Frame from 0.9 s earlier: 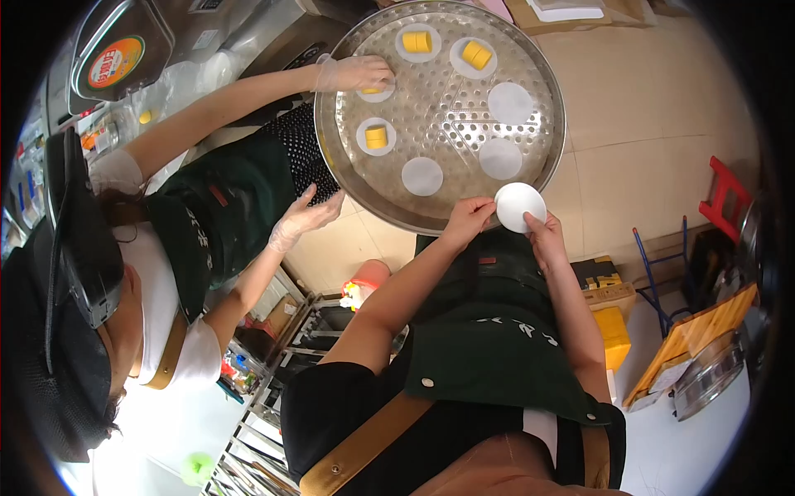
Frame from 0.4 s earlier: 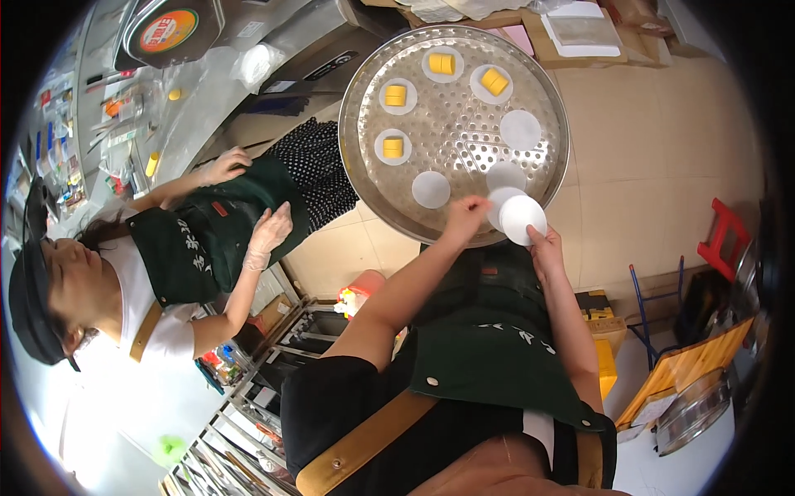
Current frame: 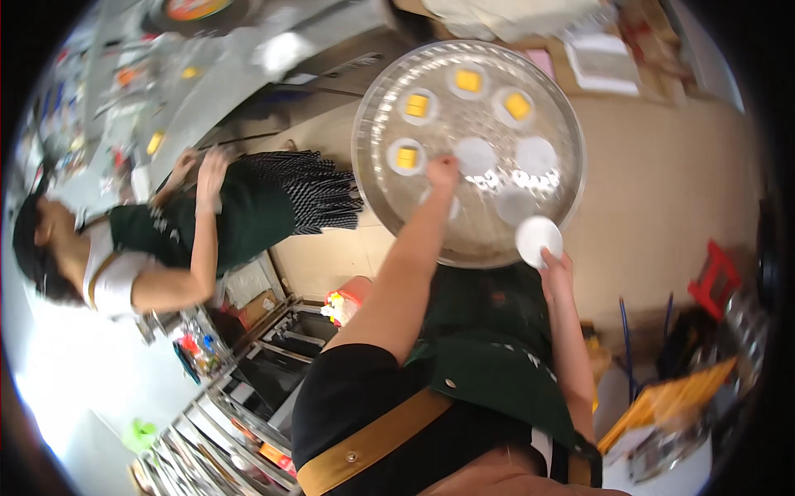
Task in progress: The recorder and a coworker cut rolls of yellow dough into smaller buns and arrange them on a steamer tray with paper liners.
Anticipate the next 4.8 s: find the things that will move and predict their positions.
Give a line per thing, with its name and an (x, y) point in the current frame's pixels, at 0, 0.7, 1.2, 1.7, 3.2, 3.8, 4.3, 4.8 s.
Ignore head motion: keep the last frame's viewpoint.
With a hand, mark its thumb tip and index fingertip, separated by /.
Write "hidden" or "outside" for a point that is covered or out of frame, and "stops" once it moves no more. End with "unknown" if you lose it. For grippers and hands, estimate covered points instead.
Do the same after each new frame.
stack of round white paper liners: (539, 242) (443, 227) (384, 36) (350, 21) hidden hidden hidden (336, 34)
left hand: (460, 161)/(459, 162) (457, 221)/(457, 212) (389, 50)/(391, 47) (354, 25)/(356, 22) (481, 226)/(481, 224) (457, 258)/(460, 257) (485, 269)/(487, 269) (494, 276)/(496, 274)
right hand: (547, 251)/(547, 242) (480, 223)/(482, 208) (465, 217)/(467, 212) (476, 258)/(475, 256) (543, 320)/(538, 323) (592, 291)/(589, 293) unknown

